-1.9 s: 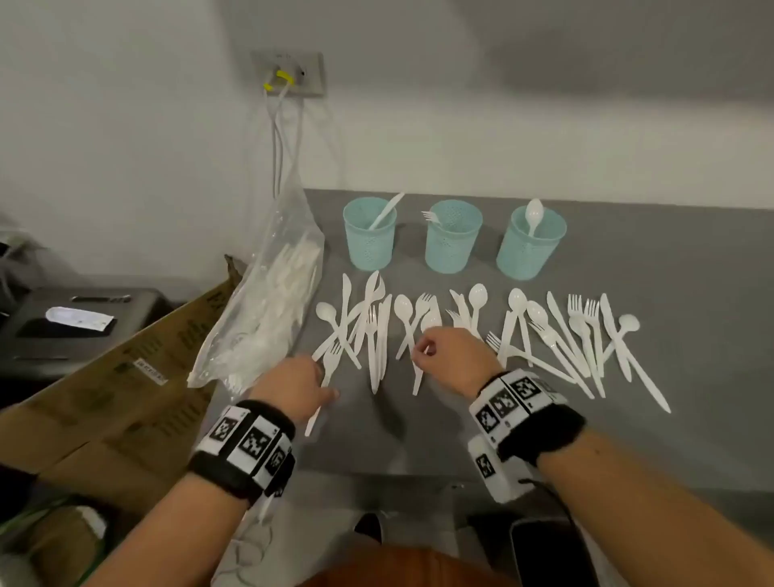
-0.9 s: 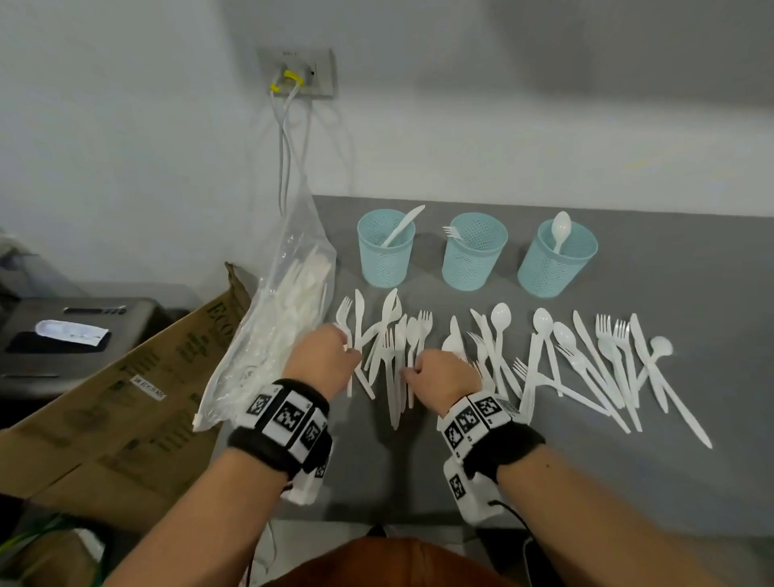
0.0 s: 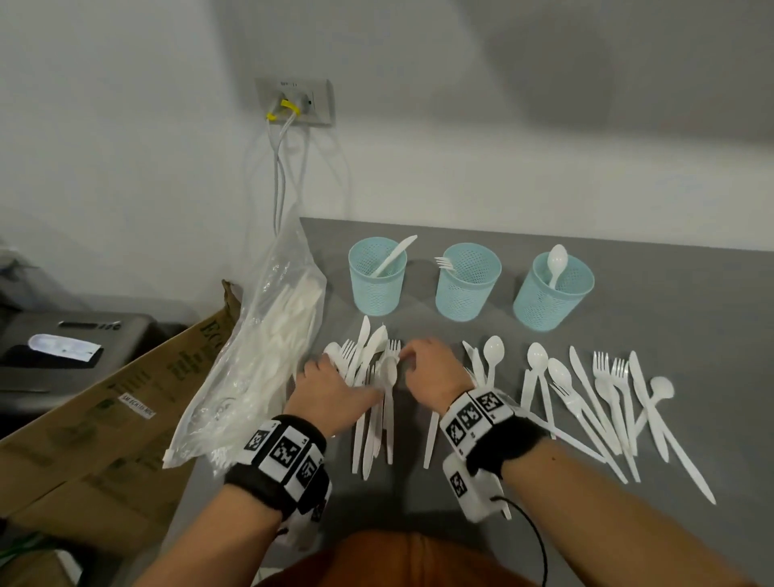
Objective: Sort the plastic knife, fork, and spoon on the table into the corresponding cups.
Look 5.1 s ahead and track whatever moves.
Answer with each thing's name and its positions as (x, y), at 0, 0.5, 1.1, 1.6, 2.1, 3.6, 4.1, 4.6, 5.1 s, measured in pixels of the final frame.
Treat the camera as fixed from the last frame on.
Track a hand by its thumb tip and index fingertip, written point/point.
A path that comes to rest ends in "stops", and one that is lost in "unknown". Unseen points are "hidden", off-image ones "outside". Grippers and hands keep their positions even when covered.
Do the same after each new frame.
bunch of white plastic cutlery: (373, 375) (376, 370) (383, 364) (397, 360) (388, 328) (386, 281) (382, 294) (393, 301) (415, 278)
white plastic forks: hidden hidden hidden hidden hidden (409, 238) (470, 207) (408, 250) (487, 186)
left hand: (382, 387)/(328, 355) (383, 413)/(346, 366) (382, 403)/(360, 366) (377, 384)/(374, 373) (399, 351)/(396, 327) (410, 299)/(407, 297) (405, 310)/(392, 315) (420, 314)/(408, 295) (441, 299)/(429, 279)
right hand: (413, 368)/(399, 354) (404, 363)/(380, 333) (411, 363)/(397, 339) (423, 351)/(414, 340) (410, 285)/(395, 265) (419, 263)/(403, 255) (464, 209)/(461, 213) (390, 268)/(405, 264) (477, 183)/(464, 170)

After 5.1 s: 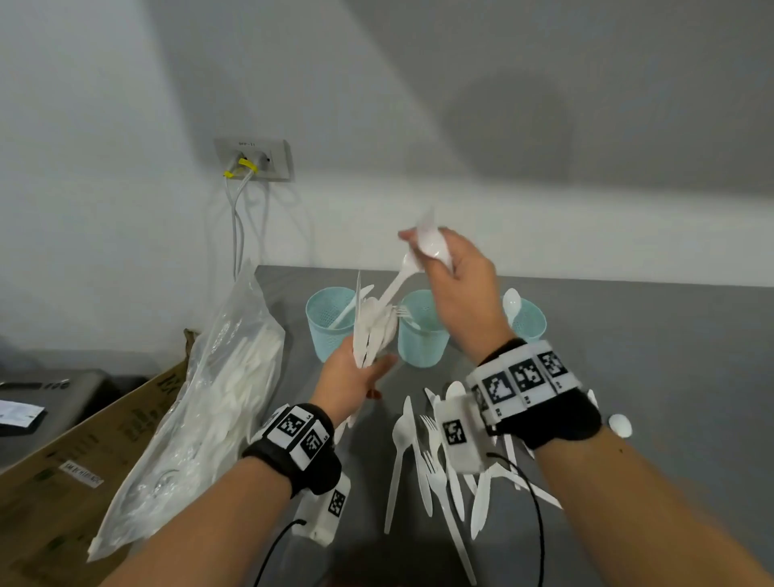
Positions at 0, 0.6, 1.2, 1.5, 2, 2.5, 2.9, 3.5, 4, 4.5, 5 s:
bunch of white plastic cutlery: (371, 329) (365, 309) (364, 321) (364, 318) (372, 326) (366, 322) (363, 319) (366, 315) (359, 307) (361, 308) (371, 307)
white plastic forks: (426, 246) (446, 274) (441, 292) hidden hidden hidden (418, 309) stops
white plastic fork: hidden hidden hidden hidden (404, 314) (405, 303) (454, 274) (464, 306) (460, 282) (447, 284) hidden
left hand: (395, 351)/(384, 330) (382, 326)/(376, 314) (380, 321)/(393, 326) (383, 318)/(398, 325) (391, 327)/(406, 334) (382, 320)/(388, 319) (379, 316)/(379, 317) (386, 318)/(386, 316) (373, 310)/(372, 308) (369, 321)/(370, 323) (379, 313)/(380, 314)
right hand: (416, 243)/(405, 230) (427, 292)/(438, 271) (434, 298)/(434, 302) (402, 285)/(400, 306) (391, 303)/(392, 306) (419, 281)/(402, 277) (449, 230)/(442, 217) (440, 258)/(434, 272) (451, 277)/(446, 288) (432, 273)/(423, 268) (394, 293)/(395, 304)

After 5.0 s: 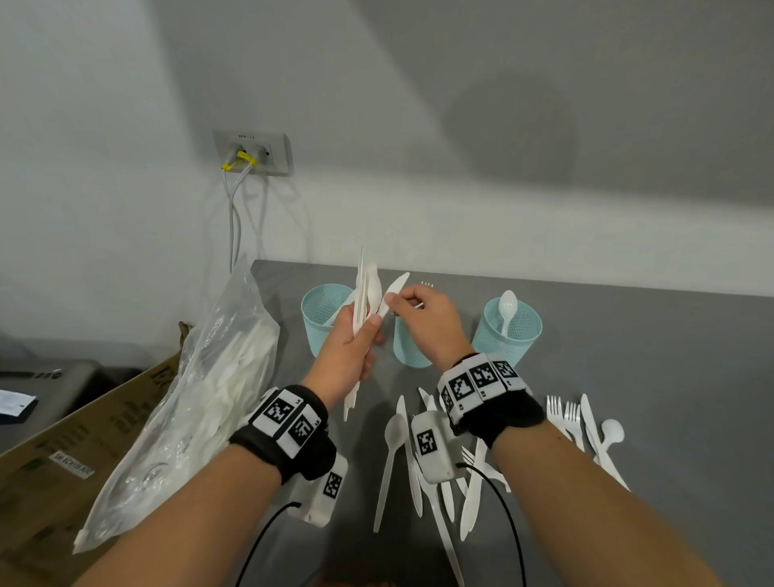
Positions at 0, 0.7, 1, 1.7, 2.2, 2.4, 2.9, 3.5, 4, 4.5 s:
bunch of white plastic cutlery: (366, 305) (359, 299) (322, 296) (298, 289) (329, 283) (333, 283) (345, 289) (313, 284) (308, 282) hidden
white plastic knives: (393, 293) (391, 259) (397, 229) (336, 297) stops
white plastic knives: hidden hidden hidden hidden hidden hidden (355, 287) (362, 258) (347, 282) (353, 297)
left hand: (375, 311)/(375, 313) (365, 321)/(362, 310) (333, 317)/(332, 307) (303, 311)/(303, 303) (335, 305)/(328, 288) (345, 305)/(353, 295) (356, 317)/(340, 283) (341, 326)/(325, 298) (298, 304)/(321, 300) (375, 314)/(388, 309)
right hand: (390, 292)/(391, 303) (368, 249)/(365, 270) (415, 178)/(391, 211) (326, 264)/(335, 271) (319, 286)/(338, 287) (326, 288)/(341, 289) (328, 287)/(342, 302) (356, 220)/(356, 232) (330, 263)/(342, 278) (386, 310)/(380, 323)

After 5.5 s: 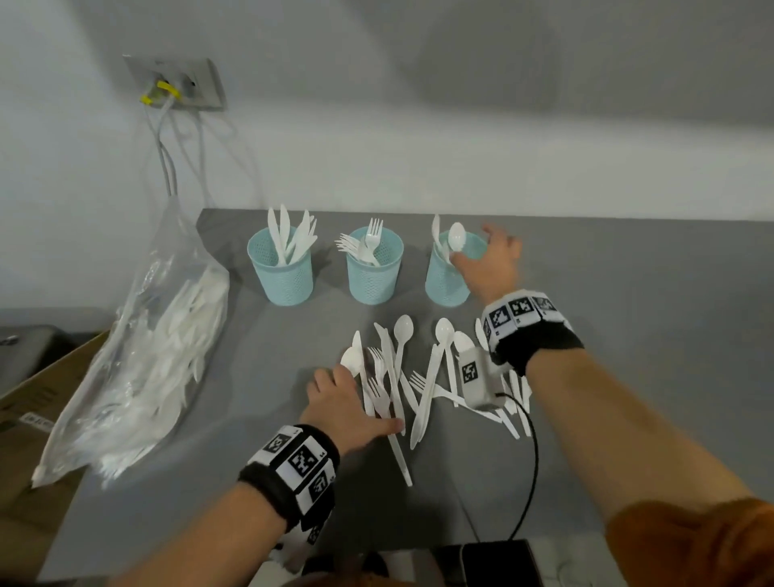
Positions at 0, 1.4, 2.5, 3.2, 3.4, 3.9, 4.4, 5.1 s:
bunch of white plastic cutlery: (387, 381) (368, 369) (362, 368) (366, 360) (366, 357) (359, 358) (324, 298) (298, 263)
left hand: (404, 422)/(348, 381) (381, 418)/(342, 375) (377, 385)/(328, 362) (362, 394)/(330, 355) (357, 393)/(331, 352) (345, 378)/(338, 355) (351, 310)/(347, 313) (309, 256)/(334, 281)
right hand: (455, 254)/(477, 231) (390, 417)/(397, 408) (382, 326)/(392, 344) (396, 348)/(410, 321) (378, 364)/(389, 334) (374, 366)/(374, 348) (356, 278)/(350, 264) (334, 238)/(338, 241)

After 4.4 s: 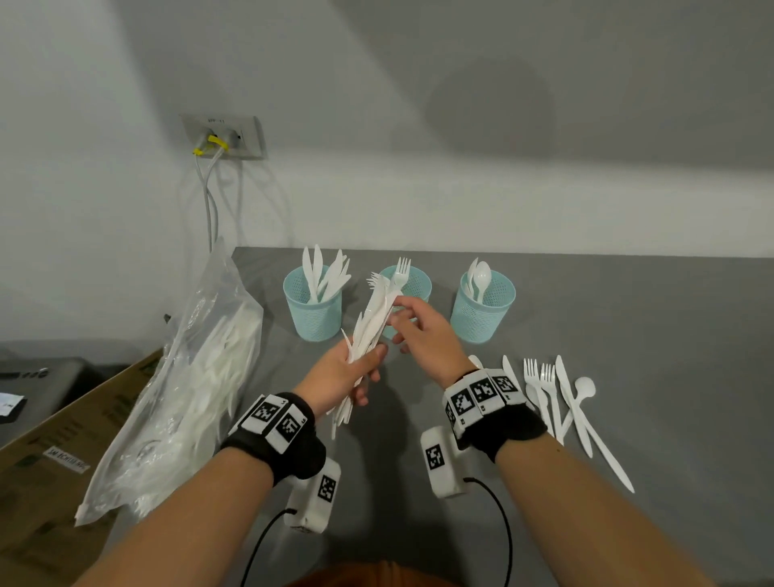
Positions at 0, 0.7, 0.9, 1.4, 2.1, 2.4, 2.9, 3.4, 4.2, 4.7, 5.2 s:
bunch of white plastic cutlery: (366, 336) (349, 306) (349, 304) (321, 292) (281, 272) (295, 275) (269, 274) (292, 270) (313, 275) (320, 279) (330, 279)
white plastic knives: hidden hidden hidden (353, 284) (310, 270) (315, 255) (355, 243) (329, 277) stops
white plastic forks: hidden hidden hidden hidden hidden hidden hidden hidden (360, 201) (352, 272) (389, 255)
left hand: (387, 348)/(382, 350) (350, 296)/(371, 319) (351, 294)/(370, 317) (332, 291)/(338, 315) (279, 262)/(295, 292) (293, 264)/(310, 286) (274, 273)/(291, 283) (296, 282)/(295, 287) (308, 292)/(297, 290) (332, 291)/(313, 280) (335, 298)/(330, 291)
right hand: (391, 317)/(386, 303) (371, 278)/(374, 281) (367, 274)/(369, 280) (344, 270)/(347, 277) (322, 235)/(322, 238) (304, 248)/(309, 259) (373, 206)/(372, 211) (331, 233)/(325, 245) (365, 165)/(352, 162) (334, 273)/(338, 274) (385, 234)/(386, 234)

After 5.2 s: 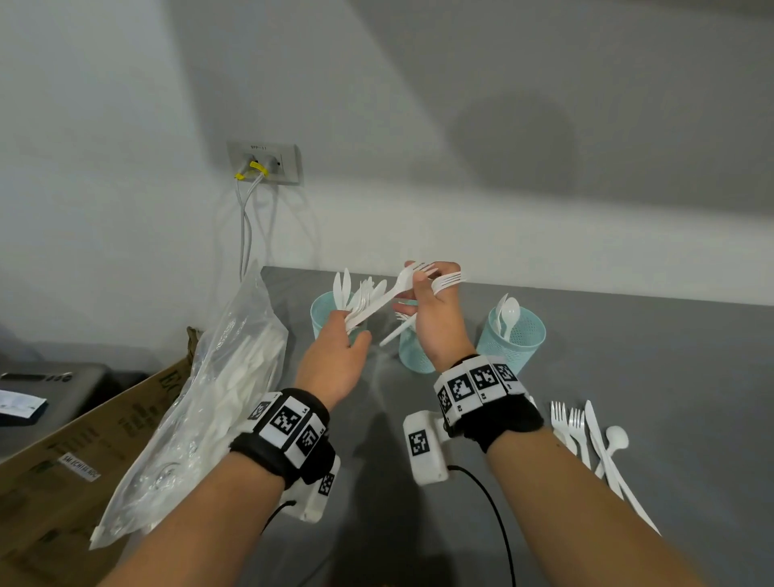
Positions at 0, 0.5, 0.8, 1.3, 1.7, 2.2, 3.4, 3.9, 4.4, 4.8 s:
bunch of white plastic cutlery: (360, 309) (365, 310) (381, 299) (371, 298) hidden hidden hidden hidden hidden hidden
bunch of white plastic cutlery: (583, 438) (583, 438) (583, 438) (583, 438) (583, 438) (583, 438) (583, 438) (583, 438) (668, 472) (651, 478)
white plastic forks: (423, 290) (436, 298) (412, 302) (481, 243) (461, 279) (442, 296) (425, 316) stops
white plastic spoons: hidden hidden hidden hidden (386, 285) (408, 287) (557, 286) (522, 318) (510, 322) (510, 322)
left hand: (364, 329)/(359, 321) (361, 323)/(361, 323) (371, 316)/(372, 321) (366, 314)/(369, 320) (370, 303)/(384, 307) (384, 305)/(399, 311) (502, 388)/(496, 403) (519, 451)/(490, 428) (515, 468)/(510, 453) (521, 458)/(507, 446)
right hand: (420, 269)/(421, 270) (430, 272)/(429, 269) (373, 300)/(383, 311) (468, 232)/(470, 240) (452, 283)/(450, 268) (433, 287)/(435, 277) (528, 281)/(535, 294) (507, 322)/(517, 328) (608, 449)/(612, 434) (571, 460)/(566, 438)

